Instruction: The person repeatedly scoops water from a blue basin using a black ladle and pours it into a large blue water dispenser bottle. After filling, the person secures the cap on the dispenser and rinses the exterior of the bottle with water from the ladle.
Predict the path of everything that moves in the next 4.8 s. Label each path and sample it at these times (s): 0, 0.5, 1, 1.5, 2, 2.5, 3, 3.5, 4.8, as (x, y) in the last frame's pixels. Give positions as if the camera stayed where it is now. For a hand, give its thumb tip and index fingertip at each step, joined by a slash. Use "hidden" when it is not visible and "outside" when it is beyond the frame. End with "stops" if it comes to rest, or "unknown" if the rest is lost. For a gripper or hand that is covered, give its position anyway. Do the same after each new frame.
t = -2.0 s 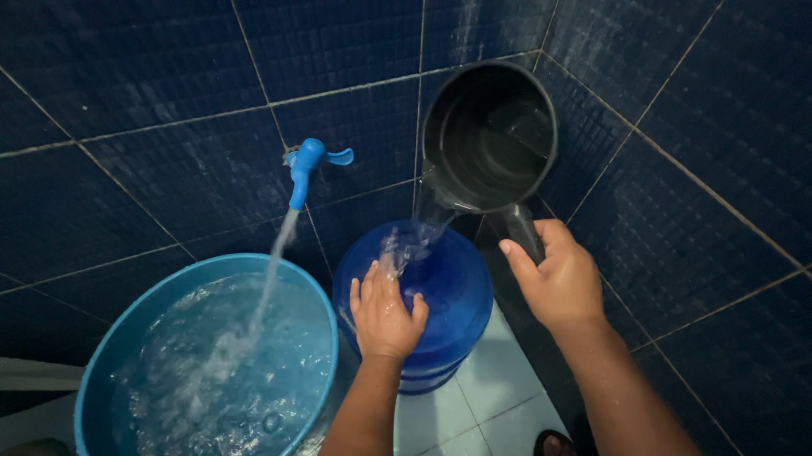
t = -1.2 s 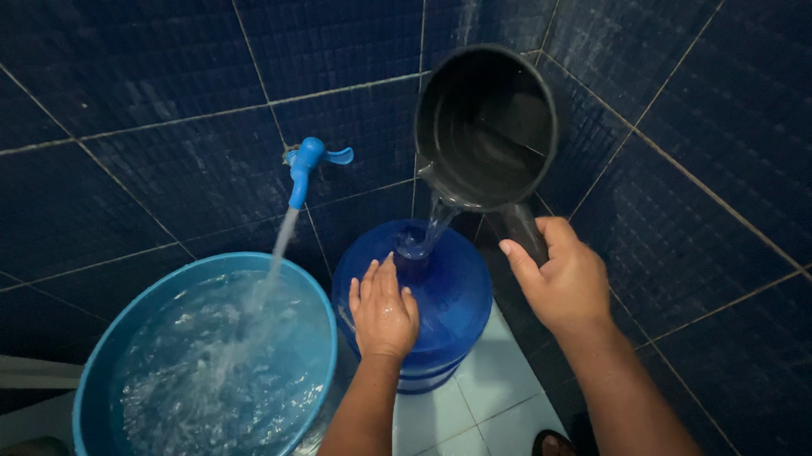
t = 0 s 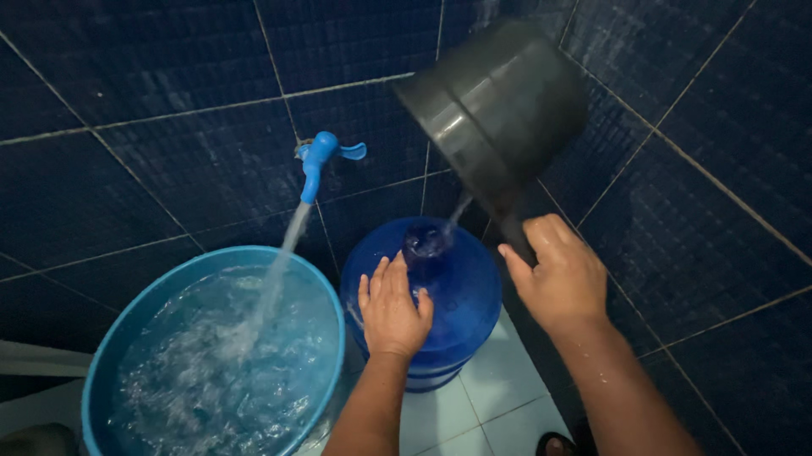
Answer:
black plastic ladle: (495, 111) (309, 210) (213, 369) (197, 398) (14, 445) (15, 416) (185, 414) (265, 294) (524, 163)
blue bottle cap: hidden hidden hidden outside outside outside outside (180, 374) (393, 293)
left hand: (421, 293)/(399, 254) (349, 346)/(340, 296) outside outside outside (43, 441)/(43, 455) outside/(77, 443) (157, 345)/(172, 337) (403, 298)/(397, 271)
right hand: (503, 250)/(525, 235) (364, 304)/(379, 289) (270, 410)/(264, 398) (244, 424)/(265, 429) outside (99, 434)/(141, 439) (209, 439)/(235, 426) (363, 351)/(366, 363) (550, 258)/(556, 256)

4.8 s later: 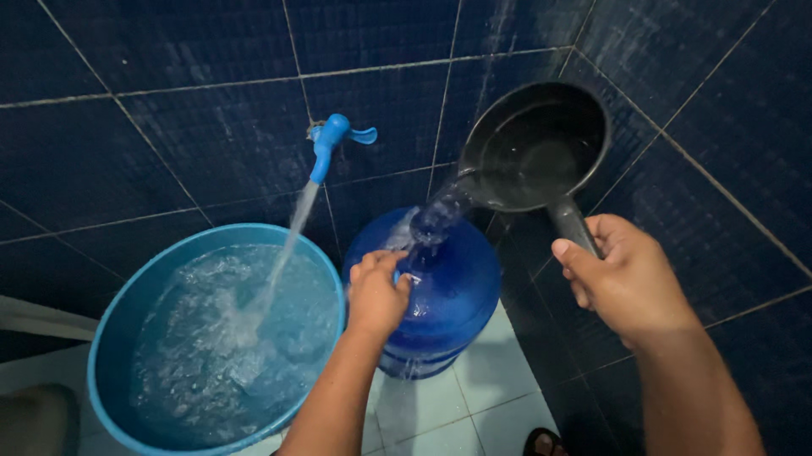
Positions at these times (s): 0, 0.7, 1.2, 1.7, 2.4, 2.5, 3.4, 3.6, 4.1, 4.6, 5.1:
black plastic ladle: (535, 149) (536, 142) (528, 143) (529, 129) (558, 129) (556, 130) (518, 160) (529, 168) (517, 143) (231, 256) (143, 312)
blue bottle cap: (396, 275) (398, 277) (393, 276) (403, 208) hidden hidden (426, 219) stops
left hand: (406, 280)/(402, 253) (407, 286)/(406, 255) (402, 278)/(398, 252) (421, 206)/(407, 189) (453, 222)/(438, 203) (450, 214)/(432, 207) (406, 279)/(396, 253) (471, 324)/(473, 284) (491, 306)/(489, 291) (417, 308)/(372, 275) (449, 339)/(406, 294)
right hand: (554, 243)/(560, 243) (552, 241)/(563, 242) (544, 245)/(559, 239) (538, 242)/(554, 230) (552, 238)/(563, 236) (550, 237)/(564, 239) (531, 262)/(548, 255) (546, 283)/(564, 270) (524, 251)/(542, 246) (319, 319)/(321, 312) (243, 282)/(251, 271)

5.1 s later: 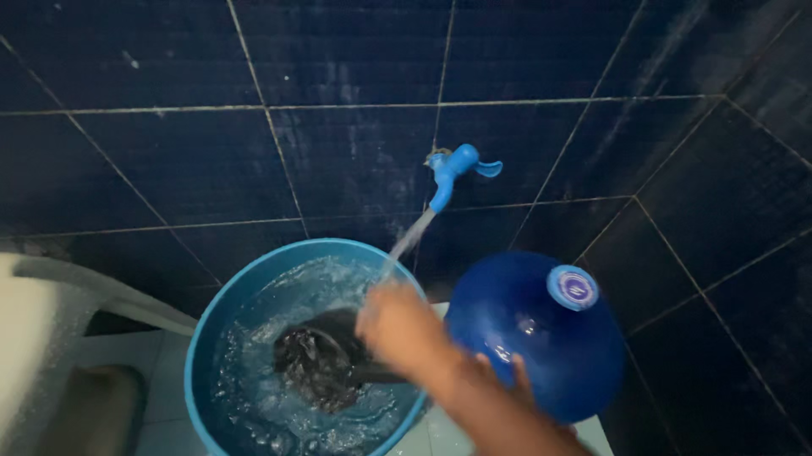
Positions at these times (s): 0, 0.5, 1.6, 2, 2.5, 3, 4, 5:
black plastic ladle: (324, 361) (324, 361) (356, 251) (437, 194) (462, 213) (474, 218) (316, 346) (786, 285)
blue faucet handle: (488, 168) (467, 168) (474, 166) stops
left hand: (555, 403)/(508, 344) (504, 383)/(461, 340) (488, 340)/(459, 316) (515, 274)/(501, 247) (529, 337)/(498, 294) (514, 336)/(481, 297) (506, 341)/(495, 300) (601, 429)/(610, 376)
right hand: (357, 313)/(363, 301) (459, 157)/(488, 141) (397, 277)/(394, 301) (446, 226)/(441, 247) (477, 241)/(464, 250) (491, 243)/(485, 246) (338, 352)/(360, 356) (735, 355)/(741, 366)

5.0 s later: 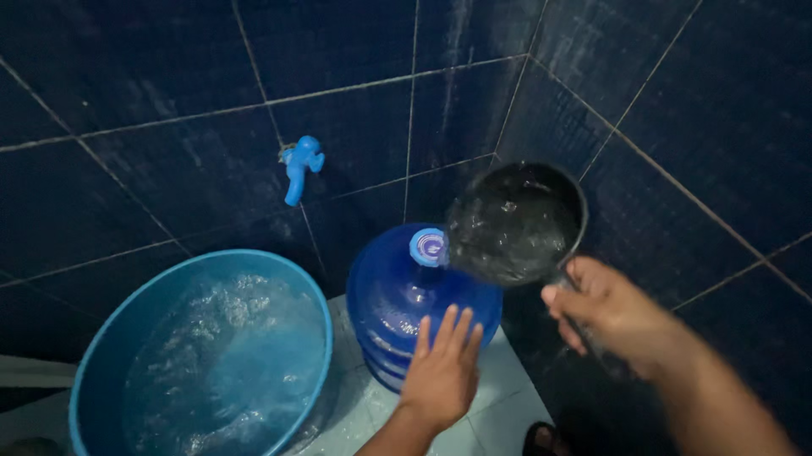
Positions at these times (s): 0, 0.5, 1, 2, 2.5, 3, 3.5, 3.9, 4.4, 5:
black plastic ladle: (518, 225) (515, 230) (527, 232) (478, 176) (202, 301) (188, 368) (285, 203) (524, 198) (524, 172) (532, 220)
left hand: (474, 374)/(476, 327) (477, 249)/(469, 235) (436, 357)/(429, 311) (355, 307)/(326, 306) (408, 316)/(375, 284) (405, 328)/(378, 291) (402, 325)/(374, 291) (414, 310)/(379, 265) (441, 248)/(433, 243) (419, 342)/(414, 302)
right hand: (539, 286)/(548, 294) (529, 288)/(545, 293) (544, 291)/(552, 301) (475, 266)/(500, 242) (271, 339)/(268, 328) (227, 354)/(249, 379) (365, 272)/(366, 280) (532, 275)/(544, 283) (532, 252)/(538, 253) (553, 286)/(573, 277)

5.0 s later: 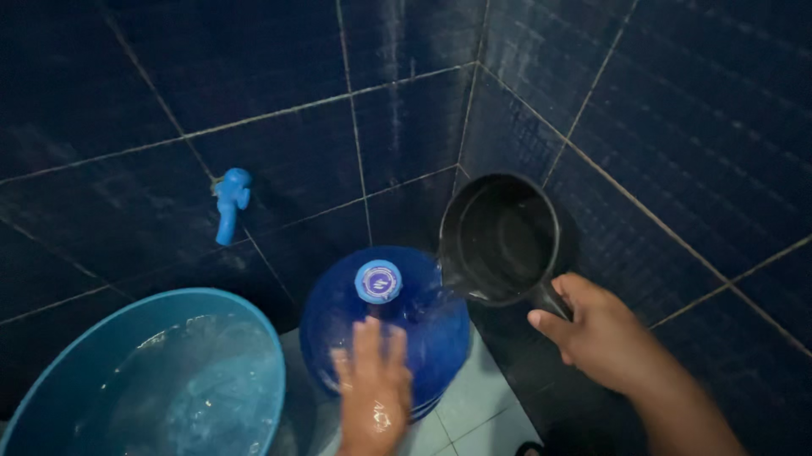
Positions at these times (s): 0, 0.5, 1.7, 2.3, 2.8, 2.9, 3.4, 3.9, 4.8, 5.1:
black plastic ladle: (501, 241) (500, 231) (468, 184) (160, 383) (133, 433) (113, 418) (318, 246) (506, 262) (471, 240) (451, 193)
left hand: (400, 374)/(392, 332) (475, 307)/(465, 275) (346, 296)/(325, 270) (346, 345)/(292, 338) (350, 339)/(292, 332) (348, 340)/(291, 333) (340, 339)/(291, 332) (442, 374)/(434, 326) (390, 370)/(358, 324) (357, 293)/(347, 263)
right hand: (529, 312)/(550, 297) (530, 313)/(552, 299) (469, 285)/(493, 254) (231, 408)/(221, 392) (183, 416)/(204, 438) (180, 405)/(198, 428) (394, 329)/(396, 345) (537, 337)/(550, 334) (488, 332)/(507, 317) (463, 285)/(470, 280)

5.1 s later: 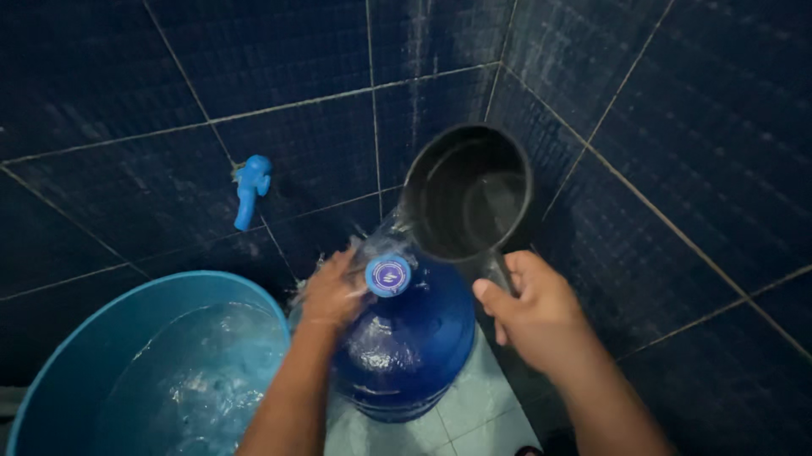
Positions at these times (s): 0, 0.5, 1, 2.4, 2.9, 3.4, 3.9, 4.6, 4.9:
black plastic ladle: (468, 194) (513, 243) (461, 202) (134, 364) (169, 251) (171, 354) (189, 393) (218, 282) (410, 214)
left hand: (367, 289)/(358, 259) (379, 339)/(350, 302) (339, 285)/(315, 270) (384, 354)/(354, 314) (355, 334)/(334, 309) (360, 329)/(319, 302) (346, 330)/(312, 300) (352, 337)/(343, 319) (388, 305)/(366, 267)
right hand: (477, 284)/(483, 280) (521, 336)/(541, 311) (465, 310)/(489, 269) (214, 351)/(223, 380) (253, 277)/(251, 309) (222, 364)/(245, 347) (210, 409)/(236, 397) (302, 335)/(304, 342) (461, 282)/(471, 289)

